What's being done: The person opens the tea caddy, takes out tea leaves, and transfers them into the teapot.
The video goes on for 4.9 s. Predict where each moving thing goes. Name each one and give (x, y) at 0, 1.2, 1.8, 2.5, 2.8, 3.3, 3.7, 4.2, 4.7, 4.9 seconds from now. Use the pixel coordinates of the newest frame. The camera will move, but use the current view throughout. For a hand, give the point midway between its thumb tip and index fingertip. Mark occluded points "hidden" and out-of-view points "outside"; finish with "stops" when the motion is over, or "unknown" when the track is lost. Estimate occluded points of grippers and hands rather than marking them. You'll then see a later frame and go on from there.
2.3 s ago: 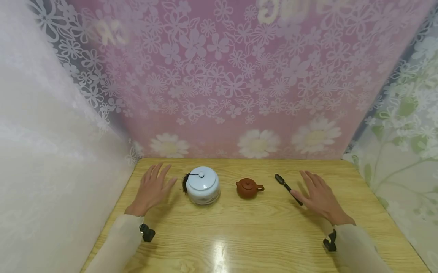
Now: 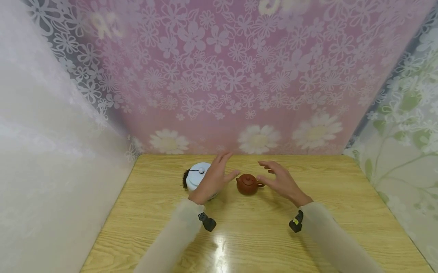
small brown clay teapot lid: (248, 179) (248, 179) (247, 179) (247, 179) (250, 179) (261, 185) (266, 195) (267, 204) (268, 208) (269, 209)
left hand: (241, 161) (248, 179) stops
right hand: (261, 169) (253, 177) (251, 179) (251, 177) (254, 177) (264, 185) (270, 194) (272, 203) (273, 206) (272, 207)

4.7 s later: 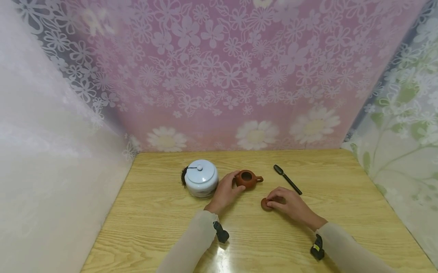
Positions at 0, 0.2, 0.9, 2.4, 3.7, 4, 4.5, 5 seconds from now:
left hand: (247, 177) (247, 177) (250, 171) (205, 167) (201, 173) stops
right hand: (271, 201) (271, 202) (269, 191) (233, 166) (204, 164) (202, 168) stops

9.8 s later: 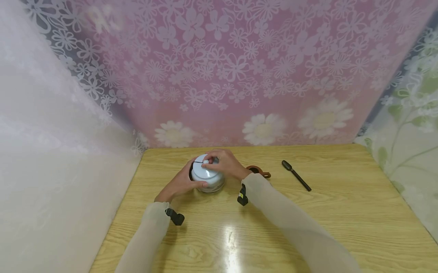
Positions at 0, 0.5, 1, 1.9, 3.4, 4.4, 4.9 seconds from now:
pale blue tea caddy lid with tassel: (206, 166) (206, 165) (206, 165) (215, 204) (228, 216) stops
right hand: (207, 164) (208, 161) (208, 164) (217, 205) (236, 205) (302, 174) (308, 180)

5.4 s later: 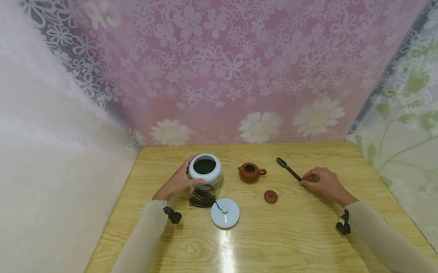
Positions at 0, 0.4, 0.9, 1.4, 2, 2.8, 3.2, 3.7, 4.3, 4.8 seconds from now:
dark long-handled tea scoop: (291, 171) (291, 172) (293, 169) (292, 169) (284, 157) (253, 147) (242, 149) (229, 151) (219, 157) (216, 159)
right hand: (305, 181) (307, 178) (311, 169) (309, 168) (302, 155) (269, 145) (259, 145) (243, 147) (227, 153) (221, 158)

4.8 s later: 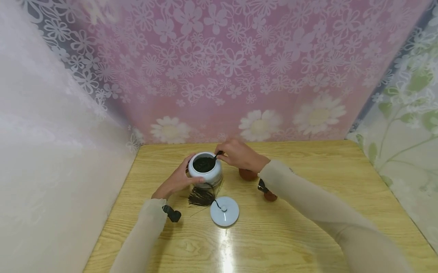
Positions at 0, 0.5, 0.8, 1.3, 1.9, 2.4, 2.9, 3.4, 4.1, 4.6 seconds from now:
dark long-handled tea scoop: (216, 157) (215, 159) (214, 159) (217, 157) (220, 157) (224, 153) (237, 150) (251, 152) (266, 161) (266, 162)
right hand: (220, 157) (219, 159) (220, 158) (226, 156) (232, 154) (239, 150) (252, 147) (266, 150) (280, 158) (280, 159)

